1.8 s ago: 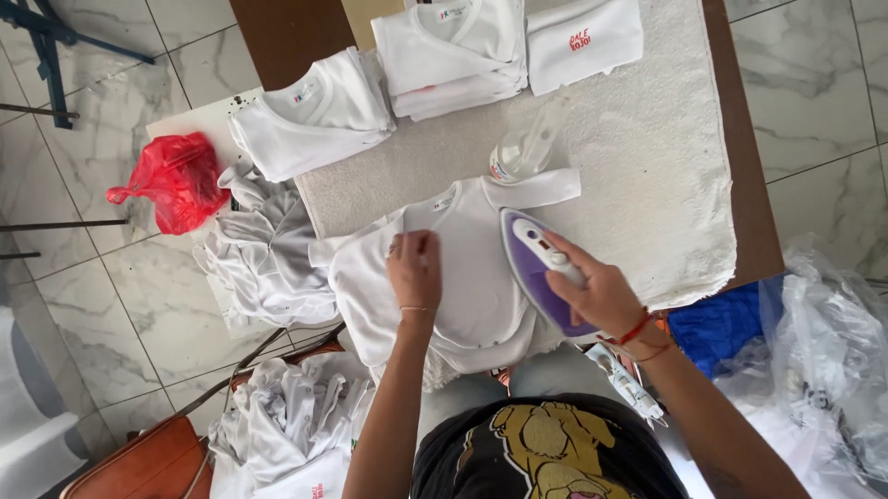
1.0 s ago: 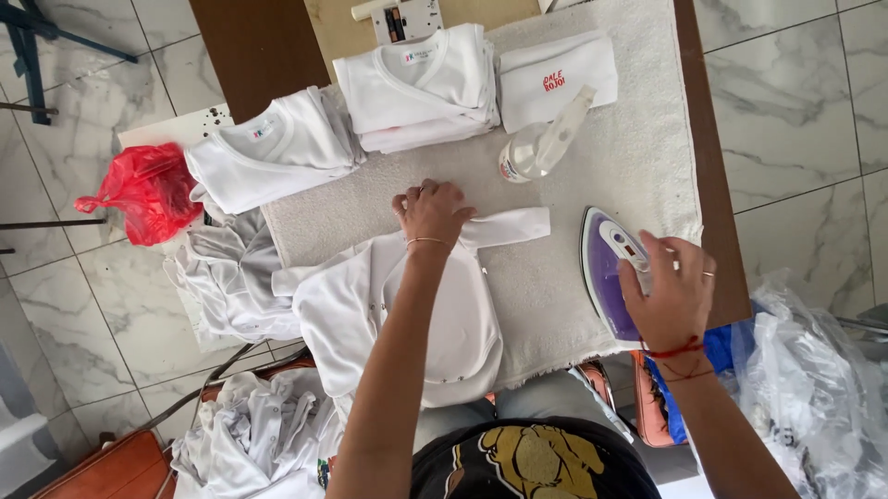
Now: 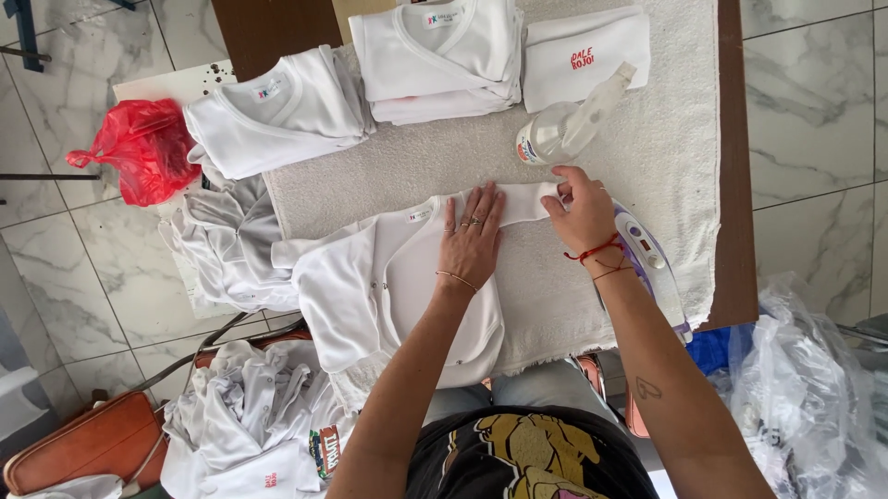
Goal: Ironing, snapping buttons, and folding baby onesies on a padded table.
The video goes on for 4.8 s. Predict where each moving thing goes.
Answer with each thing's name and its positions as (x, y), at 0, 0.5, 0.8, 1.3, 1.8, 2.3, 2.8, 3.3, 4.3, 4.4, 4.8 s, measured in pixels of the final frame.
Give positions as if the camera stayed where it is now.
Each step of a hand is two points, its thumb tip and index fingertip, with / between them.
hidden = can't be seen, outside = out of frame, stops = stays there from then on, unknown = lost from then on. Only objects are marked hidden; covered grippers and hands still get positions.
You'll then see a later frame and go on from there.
purple and white iron: (648, 270) (648, 270) (648, 270) (608, 277) (546, 237) (560, 244) (636, 248) stops
white baby onesie with bear print: (409, 284) (407, 284) (410, 284) (400, 294) (400, 294) (400, 294) (417, 287) (409, 296) (480, 311) (485, 300) (380, 270)
left hand: (499, 231)/(502, 193) (490, 238)/(505, 196) (549, 251)/(549, 194) (458, 213)/(454, 199) (447, 206)/(433, 205) (441, 216)/(429, 197) (300, 332)/(303, 323) (412, 370)/(395, 354) (393, 293)/(397, 268) (369, 273)/(333, 267) (382, 339)/(383, 348)
right hand: (548, 200)/(554, 174) (573, 192)/(575, 156) (600, 199)/(592, 166) (600, 255)/(617, 231) (532, 223)/(538, 199) (548, 225)/(560, 203) (594, 241)/(626, 201) (411, 278)/(409, 287) (503, 319)/(496, 308) (611, 273)/(615, 262) (534, 375)/(527, 371)

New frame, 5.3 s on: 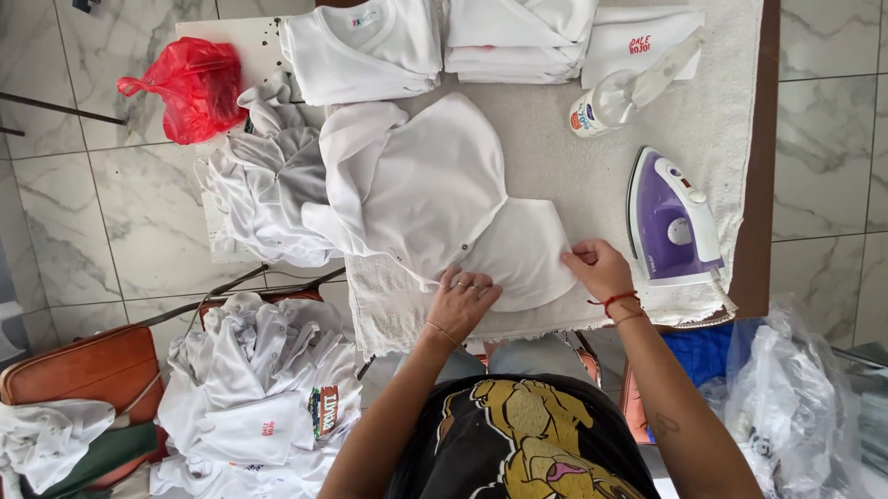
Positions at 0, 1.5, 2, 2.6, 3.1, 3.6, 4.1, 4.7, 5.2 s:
purple and white iron: (674, 222) (674, 222) (674, 222) (674, 222) (674, 222) (674, 222) (639, 253) (571, 266) (544, 272)
clear spray bottle: (617, 97) (617, 97) (634, 126) (614, 344) (620, 303) (631, 121) stops
left hand: (492, 287)/(495, 291) (535, 304)/(533, 307) (534, 326)/(545, 328) (438, 322)/(440, 330) (414, 302)/(430, 315) (455, 273)/(463, 301) (459, 274)/(459, 294) (447, 293)/(450, 319) (441, 290)/(441, 296)
right hand: (563, 257)/(575, 253) (628, 152)/(646, 148) (646, 113)/(664, 85) (606, 355)/(599, 341) (588, 305)/(589, 266) (633, 148)/(710, 88) (629, 257)/(652, 226) (580, 304)/(546, 289) (544, 304)/(516, 281)

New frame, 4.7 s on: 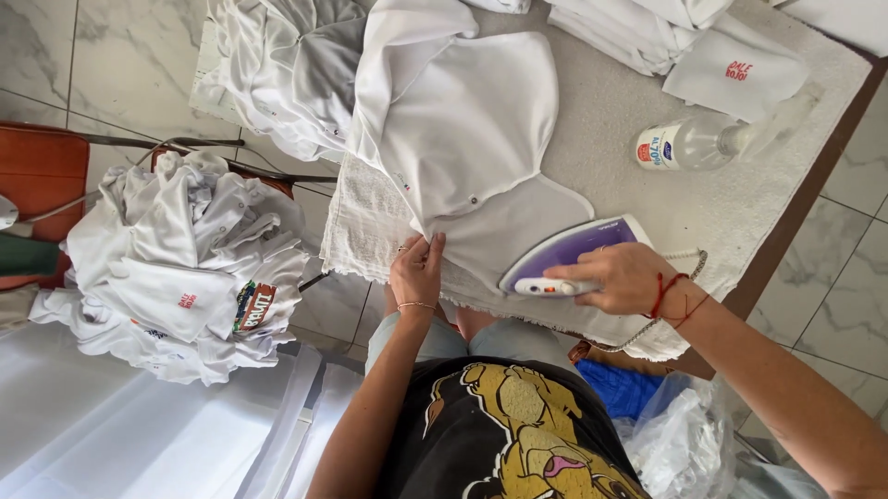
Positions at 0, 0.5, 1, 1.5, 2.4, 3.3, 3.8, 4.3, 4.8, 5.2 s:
purple and white iron: (572, 263) (542, 257) (495, 255) (592, 247) (552, 218) (557, 219) (557, 218) (554, 277) (578, 263) (543, 282)
left hand: (442, 237)/(433, 264) (434, 233)/(431, 239) (406, 217)/(402, 215) (498, 297)/(493, 298) (535, 276)/(537, 278) (556, 271)/(555, 276) (566, 287)/(566, 287) (474, 303)/(481, 301) (444, 264)/(458, 265) (436, 263)/(440, 261)
right hand: (573, 300)/(546, 273) (539, 286)/(521, 252) (480, 275)/(469, 232) (588, 270)/(587, 229) (551, 252)/(531, 211) (551, 249)/(529, 206) (554, 246)/(533, 204) (546, 305)/(529, 265) (570, 282)/(578, 236) (531, 310)/(519, 269)

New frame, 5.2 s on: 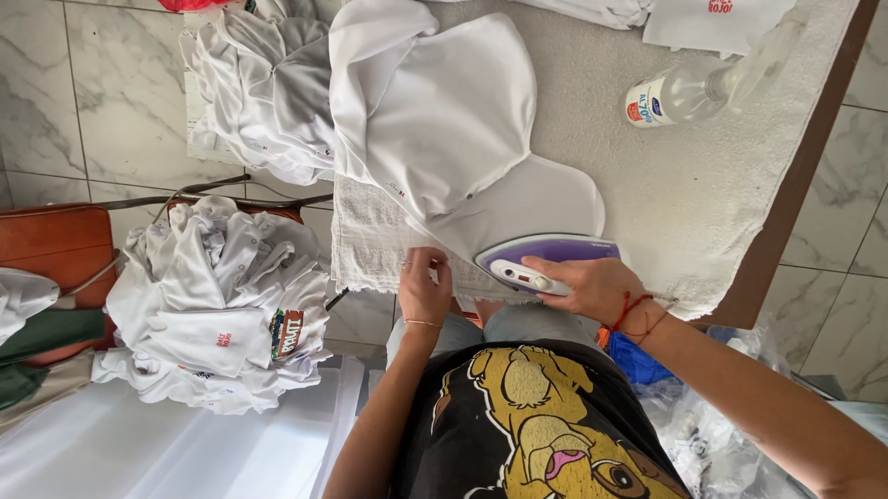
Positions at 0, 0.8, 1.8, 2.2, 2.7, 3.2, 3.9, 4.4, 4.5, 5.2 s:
purple and white iron: (547, 266) (590, 247) (568, 213) (486, 230) (542, 209) (518, 220) (550, 256) (526, 255) (548, 261) (594, 260)
left hand: (439, 265)/(443, 263) (433, 223)/(413, 232) (415, 231)/(407, 237) (407, 231)/(402, 238) (406, 231)/(398, 233) (406, 245)/(406, 251) (502, 295)/(500, 304) (384, 237)/(378, 244) stops
right hand: (540, 296)/(519, 258) (586, 260)/(596, 215) (567, 236)/(558, 194) (482, 256)/(456, 221) (545, 232)/(531, 193) (515, 249)/(491, 209) (543, 286)/(527, 246) (512, 280)/(502, 239) (537, 287)/(526, 245) (587, 258)/(622, 237)

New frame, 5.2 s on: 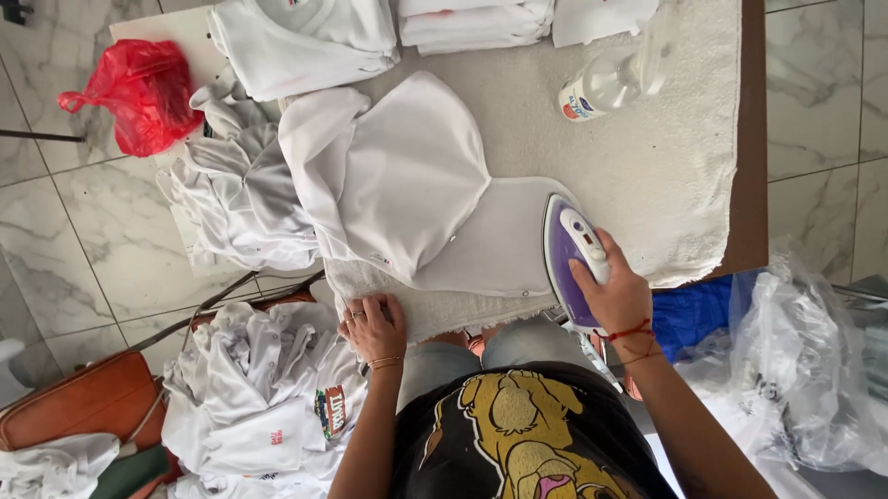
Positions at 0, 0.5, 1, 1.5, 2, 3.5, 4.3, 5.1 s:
purple and white iron: (577, 261) (591, 266) (600, 265) (538, 246) (537, 249) (558, 276) (475, 273) (502, 267)
right hand: (568, 261)/(595, 230) (582, 262)/(611, 234) (587, 264)/(612, 229) (537, 266)/(527, 229) (537, 272)/(521, 235) (565, 309)/(530, 283) (475, 301)/(448, 269) (510, 304)/(478, 287)

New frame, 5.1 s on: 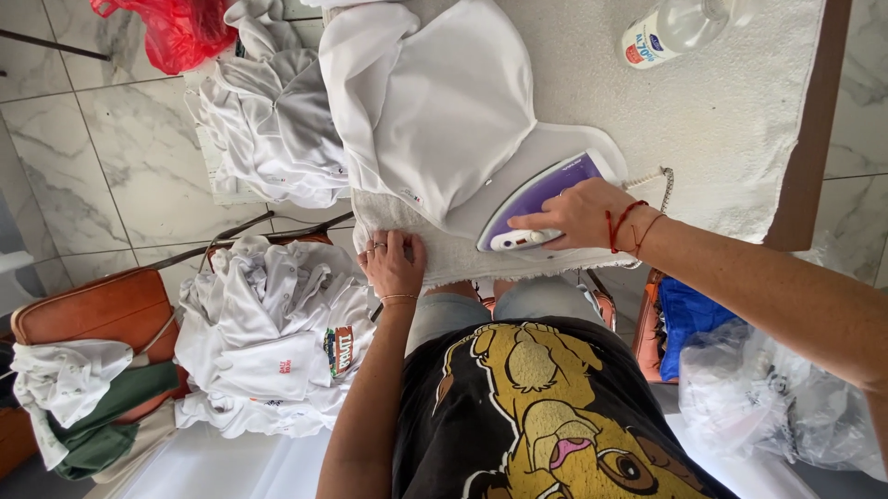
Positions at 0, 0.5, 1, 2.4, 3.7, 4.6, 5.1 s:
purple and white iron: (544, 208) (564, 174) (568, 181) (565, 198) (630, 225) (695, 154) (695, 154)
white baby onesie with bear print: (452, 122) (452, 122) (452, 122) (452, 122) (452, 122) (460, 142) (421, 228)
left hand: (414, 238)/(404, 247) (412, 240)/(403, 247) (413, 239)/(403, 245) (414, 238)/(404, 244) (414, 238)/(407, 244) (439, 197)/(432, 226) (373, 318)/(382, 281)
right hand: (547, 249)/(517, 226) (572, 206)/(553, 213) (576, 218)/(547, 211) (575, 239)/(544, 235) (608, 248)/(620, 202) (673, 173)/(745, 79) (445, 206)/(425, 233)

